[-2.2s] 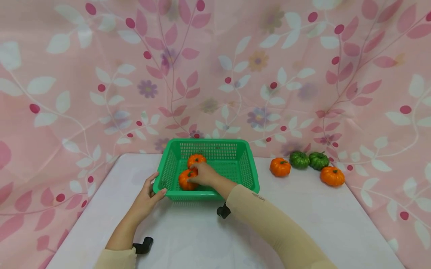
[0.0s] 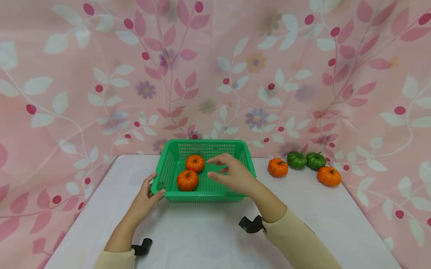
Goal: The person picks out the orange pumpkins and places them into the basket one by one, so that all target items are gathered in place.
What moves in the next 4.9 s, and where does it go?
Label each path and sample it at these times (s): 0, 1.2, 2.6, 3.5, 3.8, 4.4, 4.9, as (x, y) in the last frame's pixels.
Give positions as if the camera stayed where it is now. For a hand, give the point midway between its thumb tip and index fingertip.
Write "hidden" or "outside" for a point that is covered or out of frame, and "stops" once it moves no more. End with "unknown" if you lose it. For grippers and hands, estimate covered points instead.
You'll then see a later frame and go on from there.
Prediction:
right hand: (206, 170) (256, 159) (323, 155) (333, 159) (333, 163) (333, 168) (331, 170)

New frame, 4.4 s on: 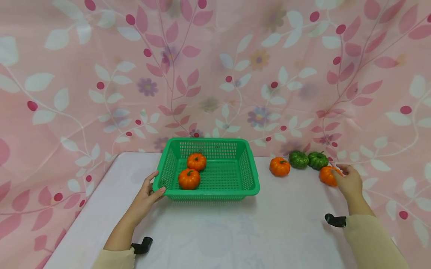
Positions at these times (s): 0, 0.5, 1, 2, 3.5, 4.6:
right hand: (336, 168) (334, 170) (334, 170) (330, 173) (328, 173) (332, 169)

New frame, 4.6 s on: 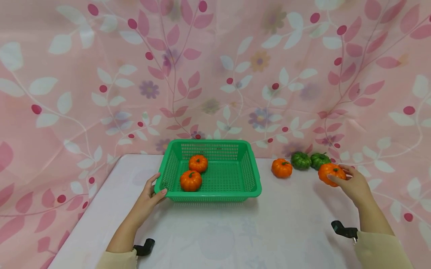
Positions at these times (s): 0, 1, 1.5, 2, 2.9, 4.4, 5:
orange toy pumpkin: (331, 174) (327, 169) (319, 164) (306, 160) (283, 154) (249, 148) (234, 151)
right hand: (334, 170) (330, 165) (321, 160) (309, 155) (284, 150) (245, 145) (230, 147)

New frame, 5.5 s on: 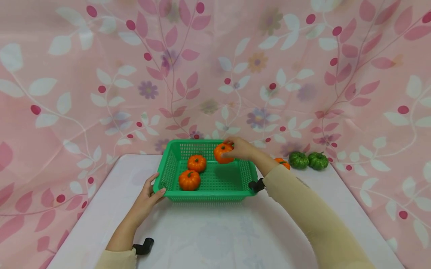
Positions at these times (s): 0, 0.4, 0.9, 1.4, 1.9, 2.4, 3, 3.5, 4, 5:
orange toy pumpkin: (225, 153) (222, 156) (222, 158) (222, 161) (221, 165) stops
right hand: (221, 150) (219, 153) (217, 155) (218, 158) (218, 161) (218, 161) (218, 160) (220, 158) stops

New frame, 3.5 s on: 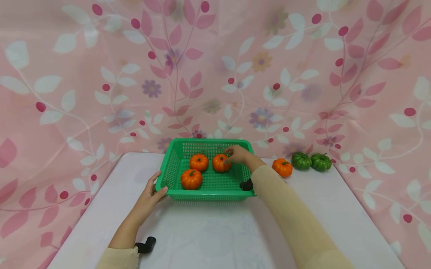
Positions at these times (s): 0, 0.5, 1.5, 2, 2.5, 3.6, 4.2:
right hand: (222, 158) (222, 156) (224, 157) (229, 157) (237, 156) (262, 154) (275, 155)

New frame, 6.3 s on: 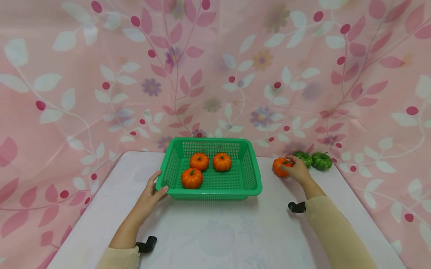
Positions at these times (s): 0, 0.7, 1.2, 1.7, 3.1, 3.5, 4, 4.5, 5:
orange toy pumpkin: (282, 167) (282, 166) (281, 168) (281, 167) (278, 164) (275, 161) (268, 161) (257, 161) (247, 162)
right hand: (282, 161) (281, 162) (282, 163) (281, 163) (278, 159) (274, 157) (268, 157) (257, 158) (246, 159)

